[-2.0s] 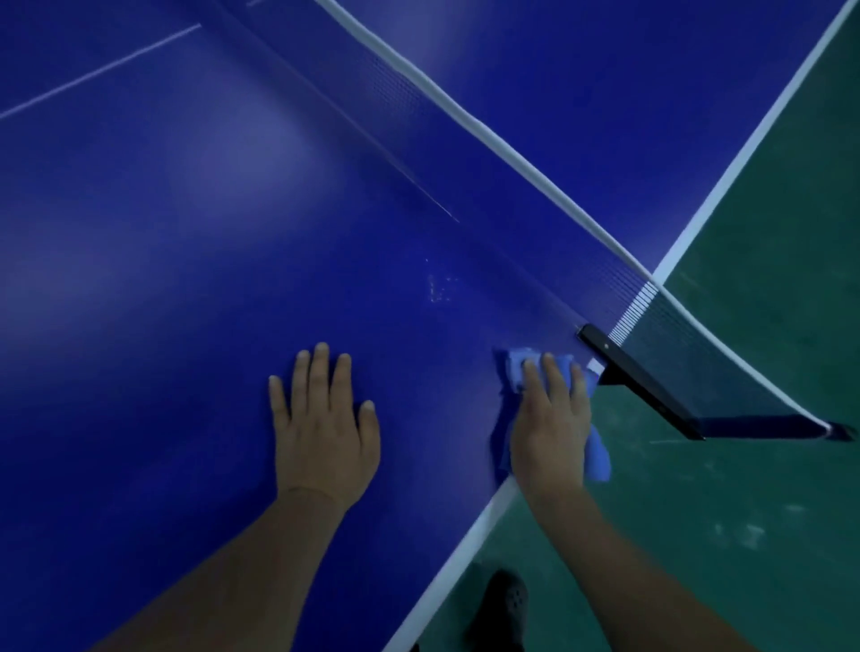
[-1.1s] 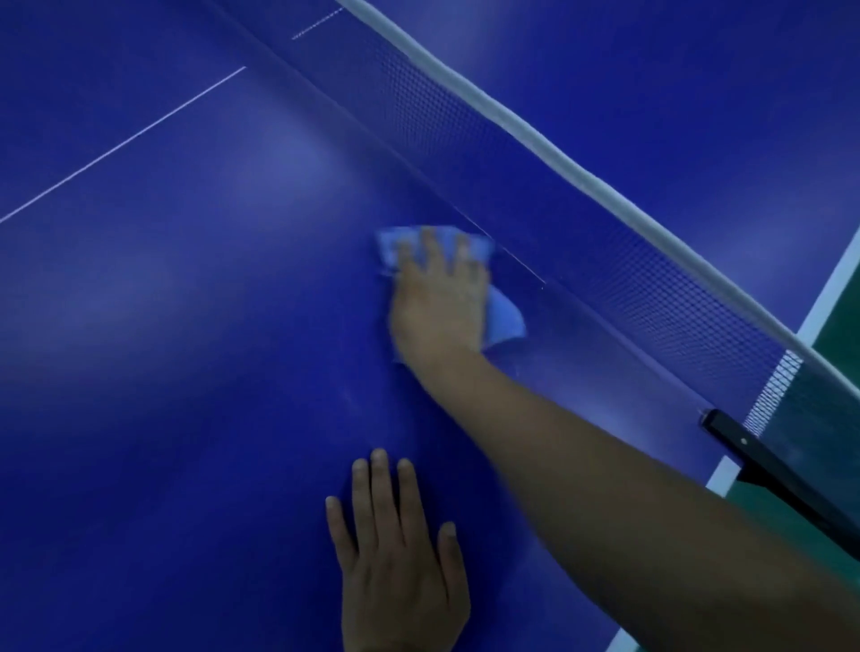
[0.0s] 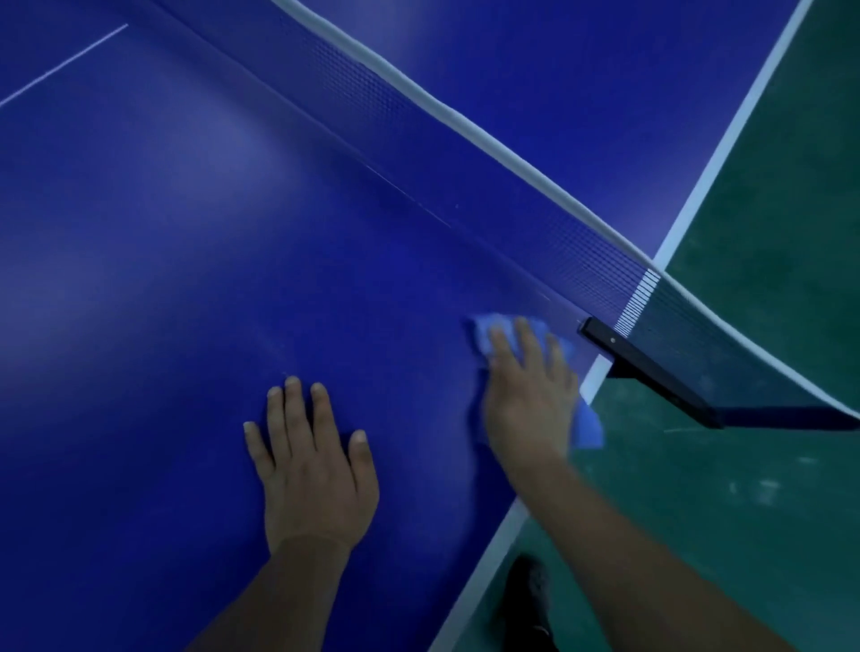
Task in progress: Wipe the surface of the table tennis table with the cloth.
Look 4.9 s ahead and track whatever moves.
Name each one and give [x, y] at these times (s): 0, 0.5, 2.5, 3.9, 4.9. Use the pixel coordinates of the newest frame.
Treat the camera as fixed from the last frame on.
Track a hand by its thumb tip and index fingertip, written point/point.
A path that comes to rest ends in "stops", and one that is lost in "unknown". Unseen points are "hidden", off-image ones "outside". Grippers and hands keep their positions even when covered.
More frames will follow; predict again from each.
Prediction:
blue cloth: [535, 374] [502, 426] [326, 314] [426, 281] [549, 373]
left hand: [352, 433]/[310, 394] [341, 458]/[304, 404] [251, 525]/[226, 480] [373, 493]/[347, 444] [377, 493]/[349, 447]
right hand: [507, 382]/[502, 335] [494, 408]/[491, 369] [312, 362]/[284, 336] [403, 299]/[392, 264] [523, 374]/[522, 357]

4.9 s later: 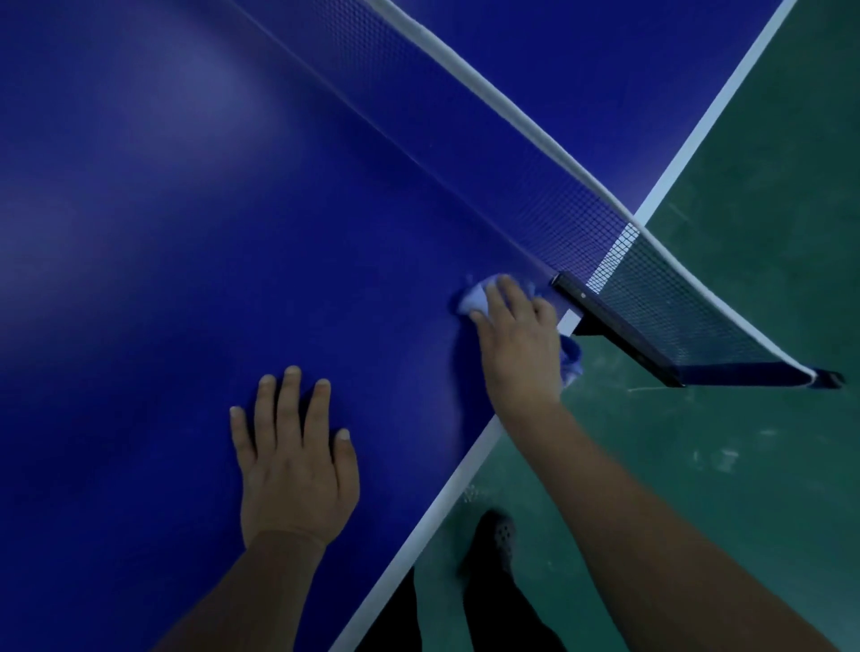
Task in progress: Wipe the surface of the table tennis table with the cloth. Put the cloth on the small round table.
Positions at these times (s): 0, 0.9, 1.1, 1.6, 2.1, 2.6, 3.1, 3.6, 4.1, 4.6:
blue cloth: [517, 325] [552, 250] [523, 208] [378, 275] [520, 325] [554, 351] [385, 266] [533, 432] [763, 542] outside
left hand: [335, 431]/[310, 388] [337, 434]/[314, 388] [335, 435]/[314, 388] [332, 433]/[314, 391] [333, 434]/[316, 386] [356, 475]/[346, 421] [305, 503]/[299, 449] [371, 563]/[364, 503] [648, 544]/[626, 497] outside
right hand: [490, 325]/[492, 309] [537, 220]/[541, 221] [515, 186]/[526, 193] [335, 301]/[336, 266] [488, 312]/[485, 295] [538, 391]/[544, 322] [335, 265]/[334, 251] [515, 420]/[518, 391] [749, 513]/[729, 498] outside

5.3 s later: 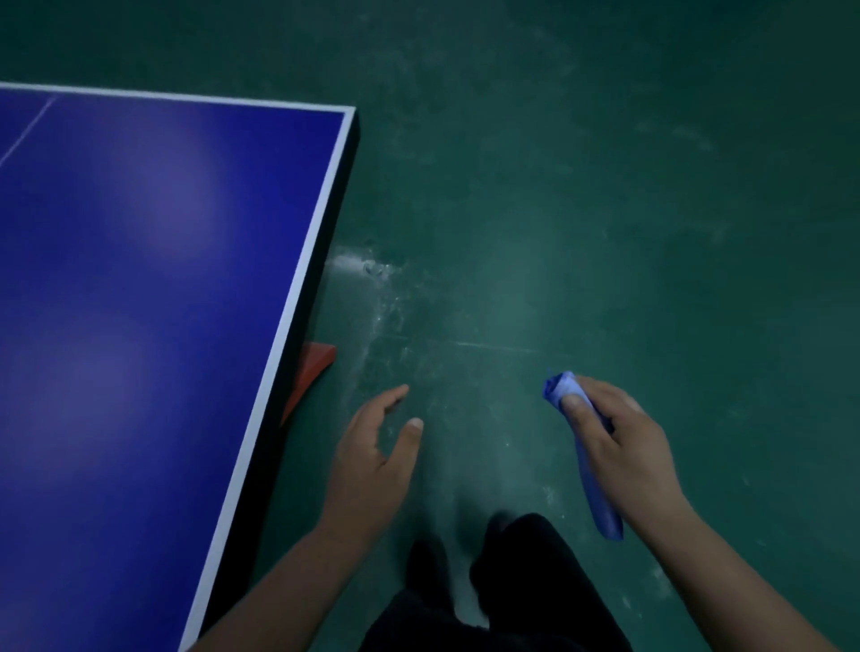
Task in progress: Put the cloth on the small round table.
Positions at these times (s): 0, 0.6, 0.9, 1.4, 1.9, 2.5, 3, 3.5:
blue cloth: [583, 441] [548, 39] outside outside outside outside outside outside
left hand: [417, 421]/[411, 389] [461, 56]/[452, 46] outside outside outside outside outside outside
right hand: [566, 394]/[551, 393] [533, 30]/[525, 19] outside outside outside outside outside outside

